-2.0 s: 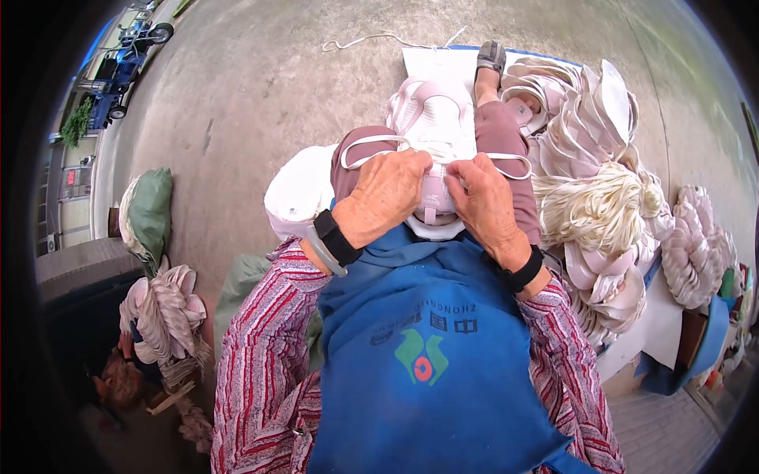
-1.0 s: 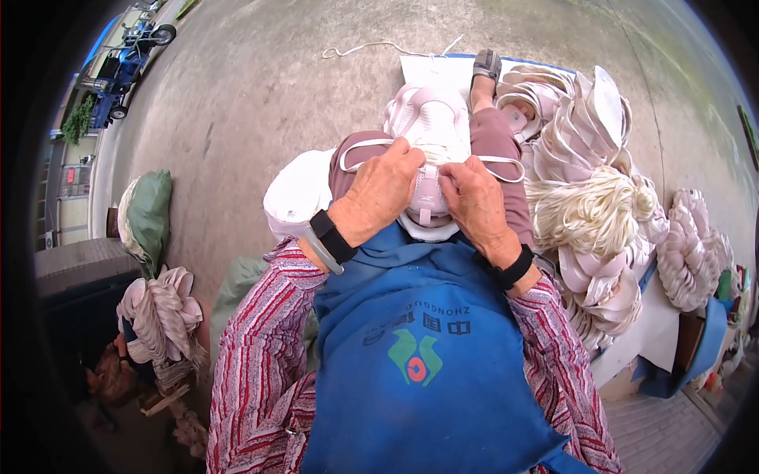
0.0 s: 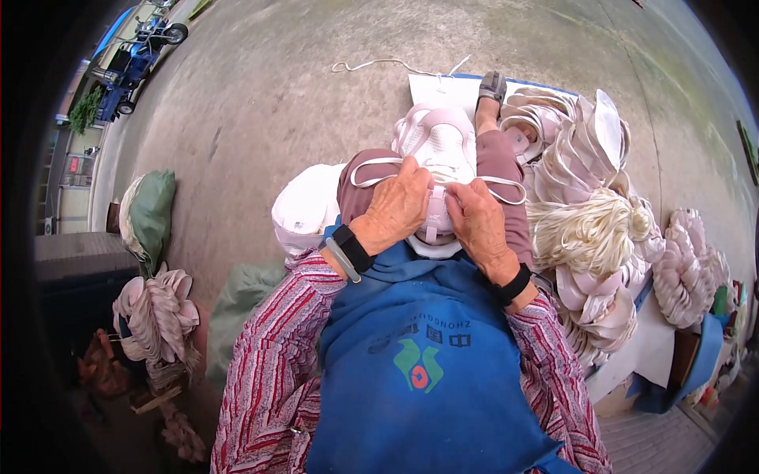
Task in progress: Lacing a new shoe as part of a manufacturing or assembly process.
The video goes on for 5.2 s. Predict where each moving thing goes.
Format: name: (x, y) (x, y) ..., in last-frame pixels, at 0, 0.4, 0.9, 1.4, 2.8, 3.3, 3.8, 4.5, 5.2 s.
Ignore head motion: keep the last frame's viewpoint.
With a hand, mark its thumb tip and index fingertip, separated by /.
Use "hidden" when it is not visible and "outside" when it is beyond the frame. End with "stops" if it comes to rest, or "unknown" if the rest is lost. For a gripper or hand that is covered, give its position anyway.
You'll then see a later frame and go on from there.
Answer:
white flat shoelace: (442, 178) (445, 183) (447, 174) (436, 193) (437, 188) (439, 186) (443, 192) (436, 193) (434, 186)
white and pink shoe upper: (442, 166) (443, 172) (438, 159) (435, 185) (438, 179) (439, 175) (440, 183) (435, 184) (434, 184)
left hand: (422, 192)/(424, 186) (436, 195)/(431, 190) (444, 199)/(445, 185) (527, 293)/(531, 285) (411, 199)/(408, 190) (423, 196)/(426, 185) (421, 205)/(422, 199) (407, 179)/(399, 189) (407, 170)/(415, 189)
right hand: (450, 199)/(451, 190) (454, 204)/(455, 198) (464, 198)/(468, 197) (479, 189)/(478, 202) (461, 209)/(467, 209) (450, 204)/(453, 194) (473, 206)/(472, 199) (455, 213)/(462, 199) (454, 221)/(457, 210)

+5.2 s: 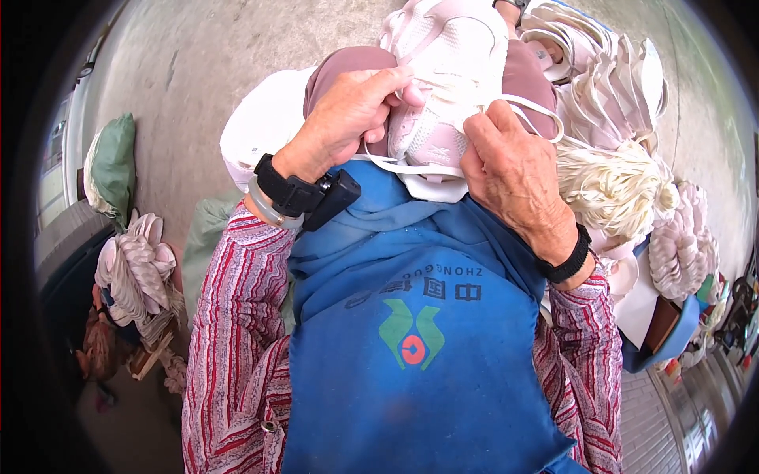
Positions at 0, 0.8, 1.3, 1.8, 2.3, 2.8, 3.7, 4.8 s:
white flat shoelace: (448, 101) (448, 99) (447, 95) (458, 102) (464, 108) (461, 109) (481, 123) (462, 111)
left hand: (410, 75)/(419, 102) (412, 73)/(417, 87) (422, 83)/(411, 86) (421, 73)/(428, 77) (420, 82)/(413, 75) (424, 91)/(412, 98) (436, 94)/(414, 97) (431, 90)/(414, 96)
right hand: (472, 152)/(479, 138) (472, 148)/(479, 134) (466, 149)/(473, 132) (514, 171)/(514, 162) (532, 199)/(531, 190) (504, 174)/(516, 167) (663, 394)/(657, 370) (481, 138)/(489, 132)

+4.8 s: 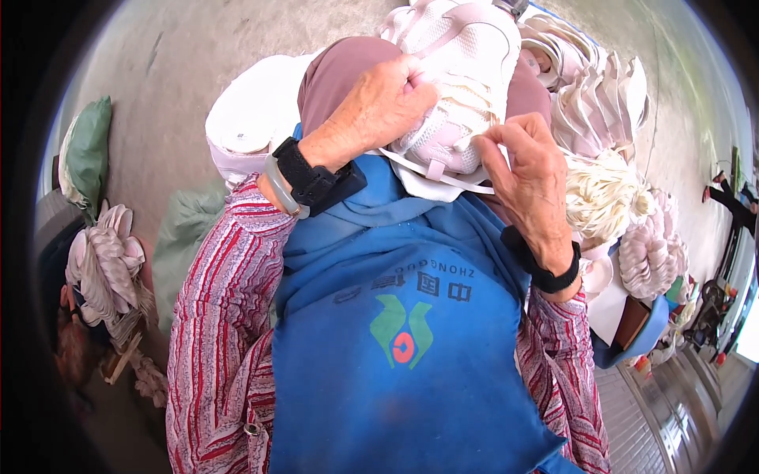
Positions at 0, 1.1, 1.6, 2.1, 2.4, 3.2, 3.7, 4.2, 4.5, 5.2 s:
white flat shoelace: (467, 113) (476, 118) (473, 108) (454, 98) (455, 102) (461, 114) (467, 172) (483, 178) (458, 102) (455, 101)
left hand: (437, 88)/(416, 93) (455, 96)/(420, 98) (450, 91)/(418, 95) (441, 77)/(415, 87) (442, 74)/(414, 83) (440, 90)/(416, 94) (392, 96)/(404, 102) (431, 109)/(433, 98) (429, 116)/(421, 107) (430, 114)/(425, 103)
right hand: (484, 140)/(491, 135) (516, 130)/(518, 124) (456, 177)/(469, 176) (469, 150)/(481, 105) (479, 137)/(478, 96) (480, 152)/(496, 114) (527, 189)/(530, 181) (624, 222)/(610, 208) (488, 134)/(488, 125) (470, 134)/(478, 130)

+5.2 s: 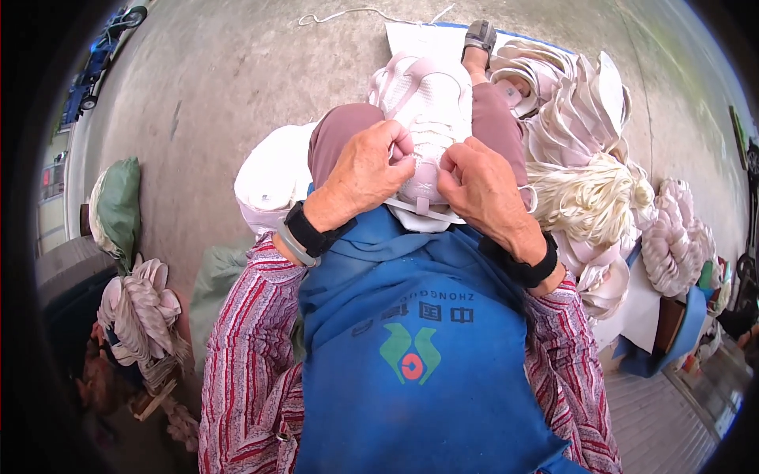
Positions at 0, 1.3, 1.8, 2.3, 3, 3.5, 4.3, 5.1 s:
white flat shoelace: (429, 145) (429, 144) (432, 198) (478, 210) (448, 171) (463, 208) (458, 258) (435, 165)
left hand: (411, 161)/(405, 152) (410, 167)/(416, 160) (325, 181)/(331, 182) (479, 225)/(485, 192) (437, 176)/(461, 190) (484, 239)/(482, 238) (186, 255)/(198, 256) (415, 150)/(403, 155)
right hand: (447, 170)/(454, 165) (462, 169)/(462, 161) (512, 176)/(514, 185) (502, 122)/(476, 117) (526, 163)/(519, 147) (493, 196)/(475, 200) (744, 174)/(735, 165) (467, 156)/(469, 149)

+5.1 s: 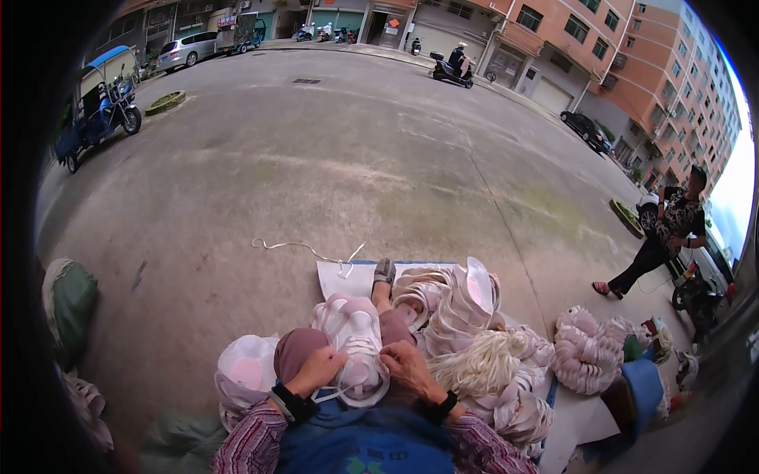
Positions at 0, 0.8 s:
right hand: (381, 358)/(382, 354) (398, 349)/(398, 348)

